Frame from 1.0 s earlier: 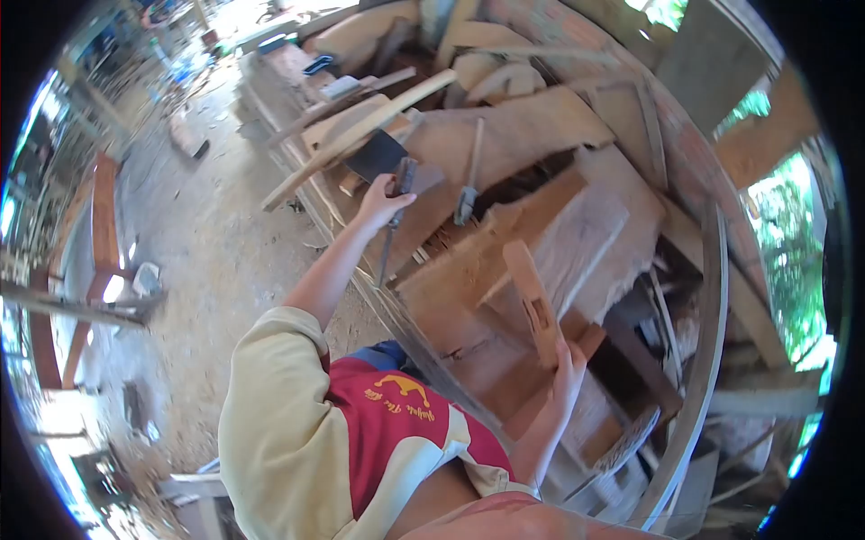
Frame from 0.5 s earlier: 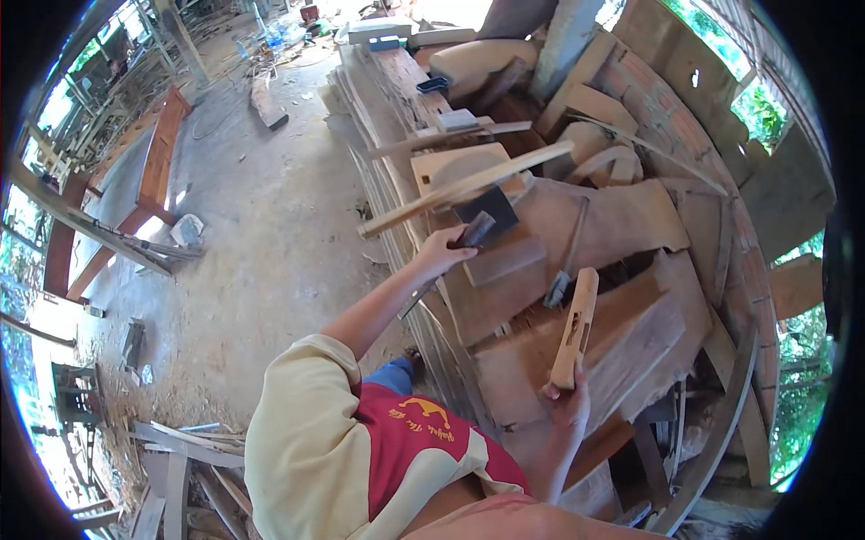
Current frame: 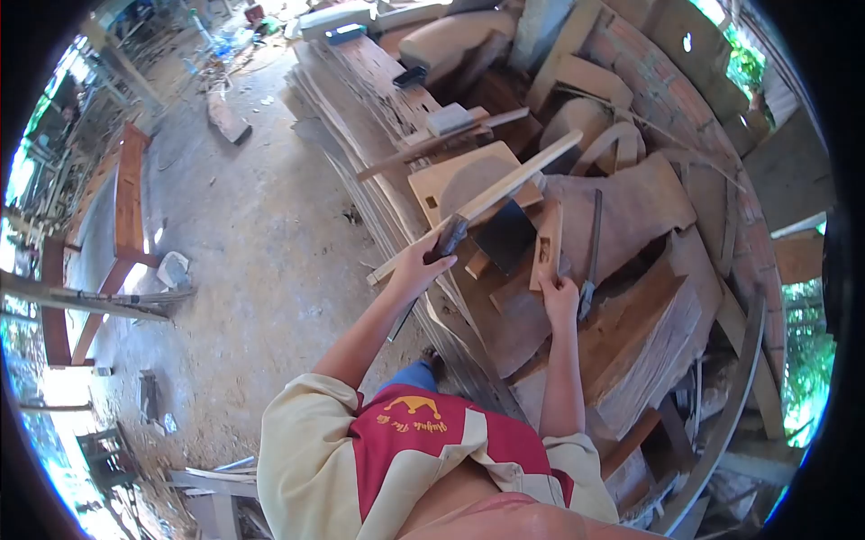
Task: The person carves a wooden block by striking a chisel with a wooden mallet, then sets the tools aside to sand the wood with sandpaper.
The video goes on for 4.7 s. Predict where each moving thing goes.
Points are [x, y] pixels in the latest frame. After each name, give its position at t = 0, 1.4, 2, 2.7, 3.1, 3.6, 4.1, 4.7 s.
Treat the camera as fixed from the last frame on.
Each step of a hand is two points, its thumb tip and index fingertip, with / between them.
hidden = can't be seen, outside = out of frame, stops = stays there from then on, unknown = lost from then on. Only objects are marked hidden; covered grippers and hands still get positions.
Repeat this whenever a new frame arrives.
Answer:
metal chisel with dark handle: [426, 274] [506, 238] [564, 212] [533, 215] stops
dark sandpaper sheet: [506, 236] [642, 347] [661, 477] [662, 390] [692, 324] [675, 360] [664, 384] [695, 316]
left hand: [452, 263]/[446, 238] [539, 241]/[524, 225] [590, 241]/[580, 225] [655, 335]/[652, 318] [662, 339]/[654, 324] stops
right hand: [539, 273]/[542, 284] [657, 376]/[648, 371] [655, 496]/[664, 485] [650, 390]/[654, 380] [692, 310]/[692, 303] [673, 353]/[674, 343] [655, 377]/[658, 367] [695, 300]/[697, 294]

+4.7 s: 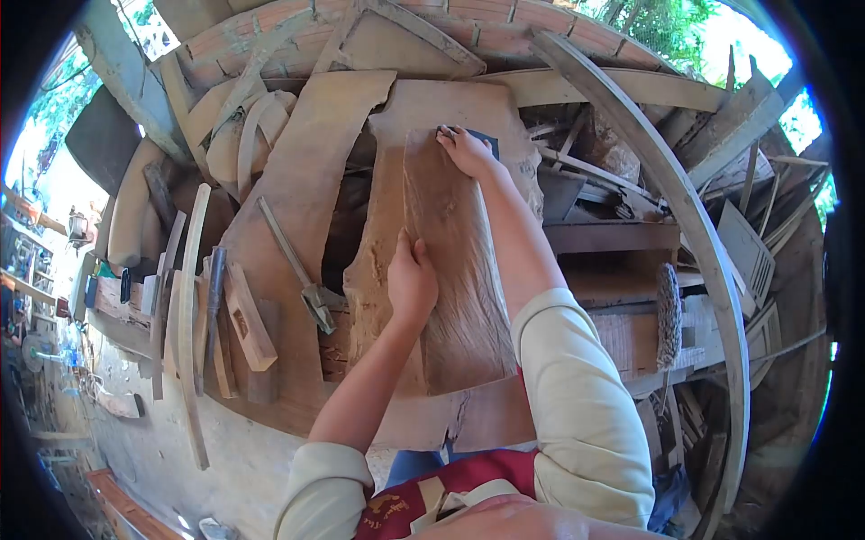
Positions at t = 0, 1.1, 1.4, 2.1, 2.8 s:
dark sandpaper sheet: [470, 144] [466, 171] [454, 139] [514, 356] [492, 269]
right hand: [439, 139]/[443, 129] [432, 174]/[435, 163] [418, 135]/[424, 125] [490, 379]/[482, 358] [455, 283]/[458, 265]

